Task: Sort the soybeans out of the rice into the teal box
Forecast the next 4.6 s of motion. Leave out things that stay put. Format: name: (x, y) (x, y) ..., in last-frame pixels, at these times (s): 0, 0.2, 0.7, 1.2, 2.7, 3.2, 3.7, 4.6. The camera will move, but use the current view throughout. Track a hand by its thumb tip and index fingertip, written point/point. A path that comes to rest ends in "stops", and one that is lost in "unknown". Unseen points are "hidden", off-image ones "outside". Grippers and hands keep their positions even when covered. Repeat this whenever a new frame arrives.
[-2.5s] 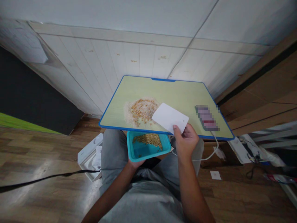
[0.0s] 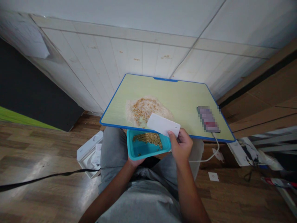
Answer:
white plastic scraper card: (163, 125) (156, 127) (158, 118) (157, 122) (157, 122) (152, 121) (153, 124) (154, 124)
left hand: (134, 136)/(147, 132) (134, 137)/(145, 132) (133, 136)/(145, 132) (134, 137)/(145, 132) (134, 137)/(146, 133) (134, 136)/(145, 132) (132, 137)/(144, 132) (134, 138)/(141, 135)
right hand: (169, 131)/(169, 133) (163, 131)/(163, 133) (165, 123)/(164, 124) (163, 125)/(163, 126) (163, 126)/(163, 128) (159, 124)/(158, 125) (160, 128)/(159, 128) (161, 128)/(160, 129)

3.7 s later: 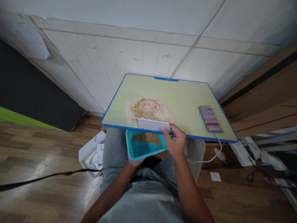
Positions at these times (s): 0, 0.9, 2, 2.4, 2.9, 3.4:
white plastic scraper card: (154, 125) (155, 125) (163, 123) (173, 118) (169, 117) (168, 117)
right hand: (161, 128)/(160, 129) (162, 129)/(161, 129) (169, 129)/(168, 129) (177, 125)/(177, 125) (174, 123)/(174, 124) (172, 123)/(172, 123)

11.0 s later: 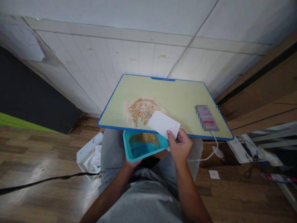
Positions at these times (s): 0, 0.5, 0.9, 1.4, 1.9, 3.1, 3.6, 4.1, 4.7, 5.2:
white plastic scraper card: (164, 125) (173, 122) (170, 123) (164, 126) (164, 124) (177, 125) (174, 126) (174, 127) (172, 129) (170, 129)
right hand: (168, 131)/(168, 132) (177, 128)/(177, 130) (174, 129)/(175, 129) (170, 131)/(170, 132) (170, 129)/(170, 130) (178, 130)/(186, 131) (175, 131)/(182, 133) (175, 132)/(181, 134) (174, 133)/(180, 135) (171, 134)/(177, 136)

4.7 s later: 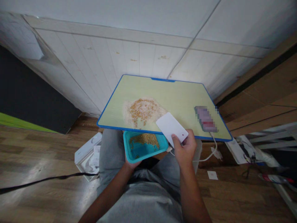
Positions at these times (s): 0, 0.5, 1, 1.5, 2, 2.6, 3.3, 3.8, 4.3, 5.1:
white plastic scraper card: (172, 129) (170, 129) (166, 131) (170, 131) (159, 120) (153, 121) (151, 125) (171, 121) (163, 129) (168, 118)
right hand: (173, 134)/(179, 136) (171, 135)/(176, 137) (170, 136)/(175, 138) (173, 133)/(182, 125) (164, 124)/(164, 116) (159, 124)/(158, 117) (158, 126)/(155, 121) (173, 125)/(179, 122) (166, 134)/(168, 122) (169, 122)/(172, 114)

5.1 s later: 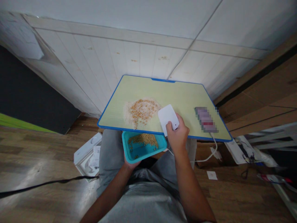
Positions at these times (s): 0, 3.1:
white plastic scraper card: (168, 119) (153, 124)
right hand: (170, 122)/(172, 115) (159, 126)/(155, 126)

